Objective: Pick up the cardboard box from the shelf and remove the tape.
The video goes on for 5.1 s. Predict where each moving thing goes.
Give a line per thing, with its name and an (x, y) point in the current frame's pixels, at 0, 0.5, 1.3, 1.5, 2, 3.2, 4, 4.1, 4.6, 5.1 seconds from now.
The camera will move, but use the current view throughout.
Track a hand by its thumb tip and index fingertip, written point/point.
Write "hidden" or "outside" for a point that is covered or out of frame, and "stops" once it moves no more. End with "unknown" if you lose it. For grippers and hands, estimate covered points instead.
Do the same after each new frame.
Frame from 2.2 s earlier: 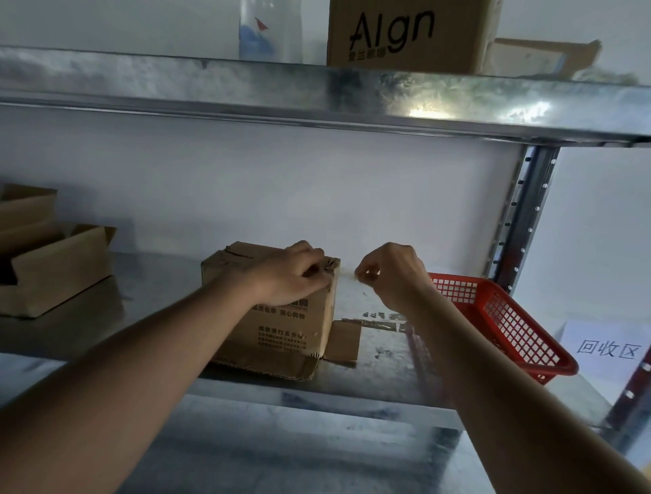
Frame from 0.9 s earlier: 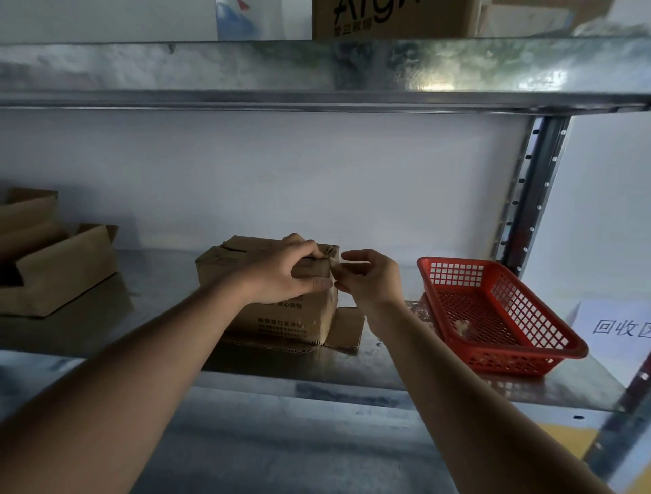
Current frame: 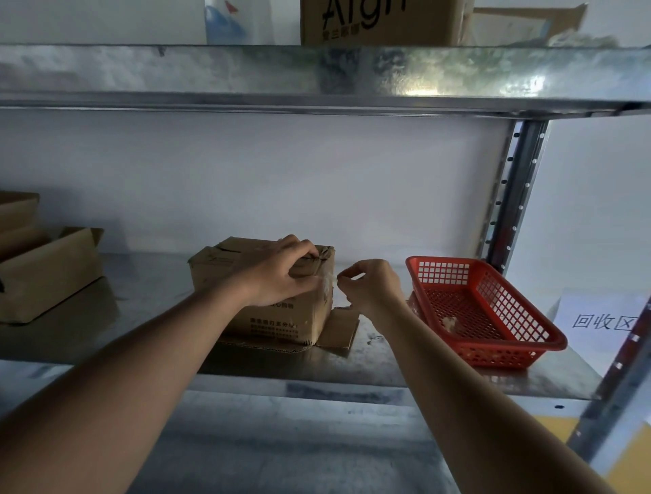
cardboard box with red heart logo: (269, 299) (268, 298) (268, 296) (272, 296) (315, 301) (313, 299) (309, 293) (310, 295) (308, 285) (320, 300)
scrap of clear tape: (335, 281) (330, 273) (338, 289) (352, 292) hidden hidden hidden hidden hidden hidden
left hand: (325, 277)/(318, 260) (323, 276)/(317, 257) (324, 279)/(318, 253) (331, 276)/(322, 250) (386, 276)/(371, 250) (288, 281)/(271, 253) (284, 265)/(292, 260) (288, 269)/(304, 249) (262, 234)/(271, 229) (266, 311)/(272, 212)
right hand: (344, 278)/(340, 278) (342, 273)/(335, 266) (340, 290)/(342, 286) (357, 294)/(359, 283) (441, 279)/(442, 274) (350, 273)/(362, 253) (351, 248)/(355, 271) (351, 276)/(345, 267) (357, 236)/(370, 207) (414, 246)/(431, 236)

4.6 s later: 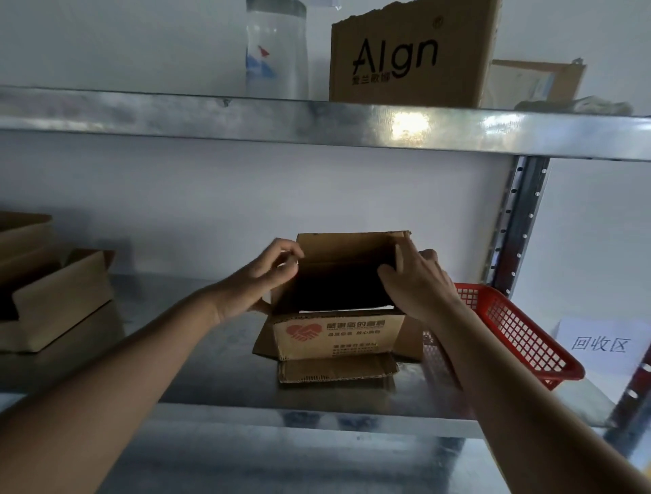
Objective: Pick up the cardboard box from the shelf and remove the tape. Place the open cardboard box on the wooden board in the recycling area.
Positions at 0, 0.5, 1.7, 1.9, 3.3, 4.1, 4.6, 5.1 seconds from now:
cardboard box with red heart logo: (339, 316) (348, 330) (312, 348) (314, 350) (349, 370) outside outside outside
left hand: (301, 268)/(302, 260) (305, 345)/(305, 244) (281, 343)/(272, 328) (301, 362)/(295, 331) (306, 420)/(273, 324) outside outside outside
right hand: (384, 267)/(394, 238) (435, 276)/(449, 266) (347, 348)/(354, 330) (312, 358)/(320, 326) (402, 430)/(460, 354) outside outside outside

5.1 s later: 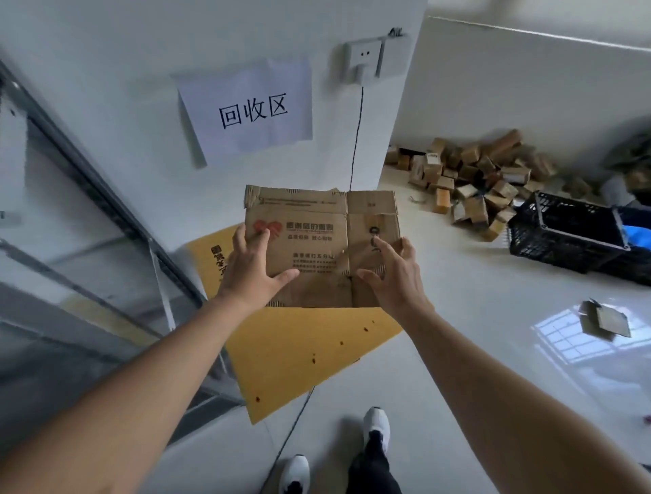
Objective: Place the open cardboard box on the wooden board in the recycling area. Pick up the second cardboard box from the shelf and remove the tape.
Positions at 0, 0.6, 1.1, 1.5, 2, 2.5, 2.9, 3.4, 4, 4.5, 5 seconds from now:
cardboard box with red heart logo: (321, 247) (297, 231) (282, 238) (282, 238) (269, 243) stops
left hand: (298, 271)/(265, 232) (291, 245)/(257, 231) (278, 252)/(246, 242) (276, 252)/(266, 234) (278, 228)/(267, 212) (265, 238)/(239, 212) (150, 322)/(75, 278) unknown
right hand: (360, 270)/(377, 238) (326, 234)/(328, 213) (308, 239)/(309, 220) (308, 239)/(306, 221) (288, 213)/(287, 204) (279, 217)/(268, 195) (173, 297)/(141, 246) unknown

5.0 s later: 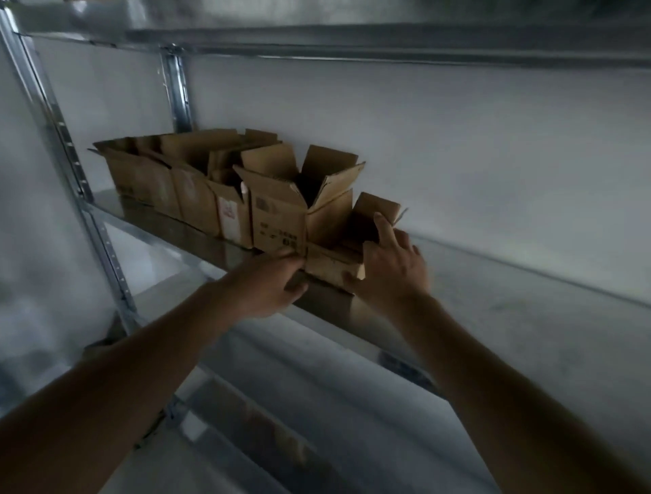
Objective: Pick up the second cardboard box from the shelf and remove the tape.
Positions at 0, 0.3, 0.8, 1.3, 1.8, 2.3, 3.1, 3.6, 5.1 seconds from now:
small narrow cardboard box: (356, 244) (370, 240) (388, 250) (504, 304) outside outside outside outside outside
left hand: (308, 285)/(309, 269) (320, 281)/(327, 257) (354, 280)/(354, 256) (449, 334)/(456, 291) outside outside outside outside outside
right hand: (343, 274)/(361, 257) (373, 274)/(374, 246) (396, 272)/(400, 262) (515, 341)/(525, 328) outside outside outside outside outside

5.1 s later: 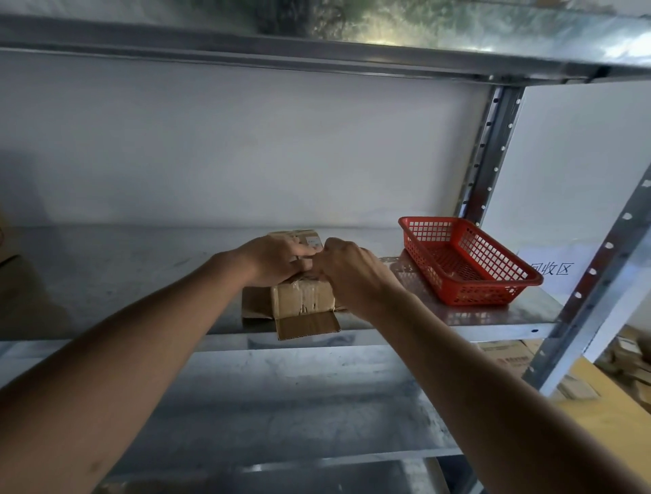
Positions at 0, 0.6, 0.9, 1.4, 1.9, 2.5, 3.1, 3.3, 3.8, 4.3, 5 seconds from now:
crumpled strip of clear tape: hidden (342, 263) (339, 266) (331, 268) (329, 267) (330, 267) (335, 262) (324, 262) stops
left hand: (309, 259)/(320, 252) (309, 255)/(306, 239) (306, 256)/(302, 244) (327, 261)/(306, 255) (330, 260)/(305, 251) (333, 256)/(305, 251) (330, 255)/(306, 250) (315, 251)/(302, 242) stops
right hand: (339, 266)/(322, 268) (355, 263)/(348, 262) (362, 279)/(347, 277) (341, 272)/(343, 248) (338, 265)/(333, 262) (343, 262)/(333, 262) (348, 255)/(342, 253) (335, 257)/(346, 244) (326, 268)/(326, 262) (323, 275)/(316, 270) (319, 270)/(326, 267)

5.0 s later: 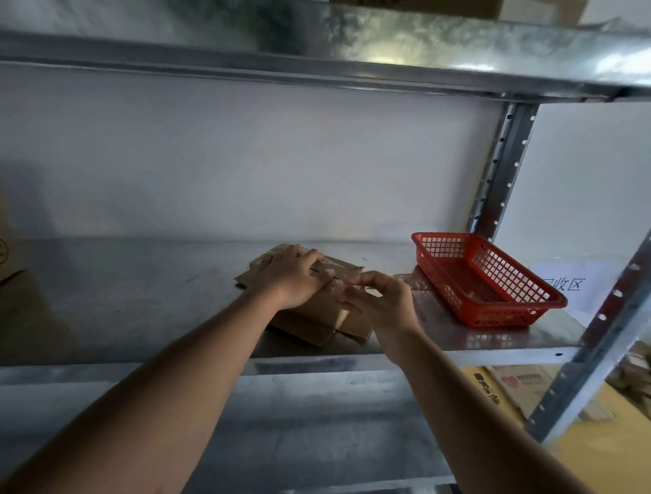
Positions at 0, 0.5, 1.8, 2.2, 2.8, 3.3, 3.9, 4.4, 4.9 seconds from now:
small narrow cardboard box: (308, 295) (340, 287) (384, 282) (372, 296) (341, 294) (341, 293) (328, 298) (312, 298) (308, 302)
crumpled strip of clear tape: (342, 285) (381, 263) (432, 253) (456, 277) stops
strip of clear packing tape: hidden hidden hidden hidden (358, 268) (361, 268) (350, 265) (332, 264) (330, 265)
left hand: (330, 268)/(321, 260) (359, 262)/(352, 252) (400, 259)/(389, 254) (390, 271)/(384, 263) (342, 274)/(332, 256) (349, 282)/(333, 252) (345, 286)/(332, 254) (326, 272)/(301, 248) (332, 289)/(310, 256)
right hand: (338, 290)/(345, 287) (383, 255)/(390, 244) (438, 252)/(435, 248) (390, 292)/(383, 282) (364, 273)/(365, 270) (368, 269)/(369, 269) (354, 261)/(358, 265) (342, 248)/(343, 252) (342, 229)/(342, 235)

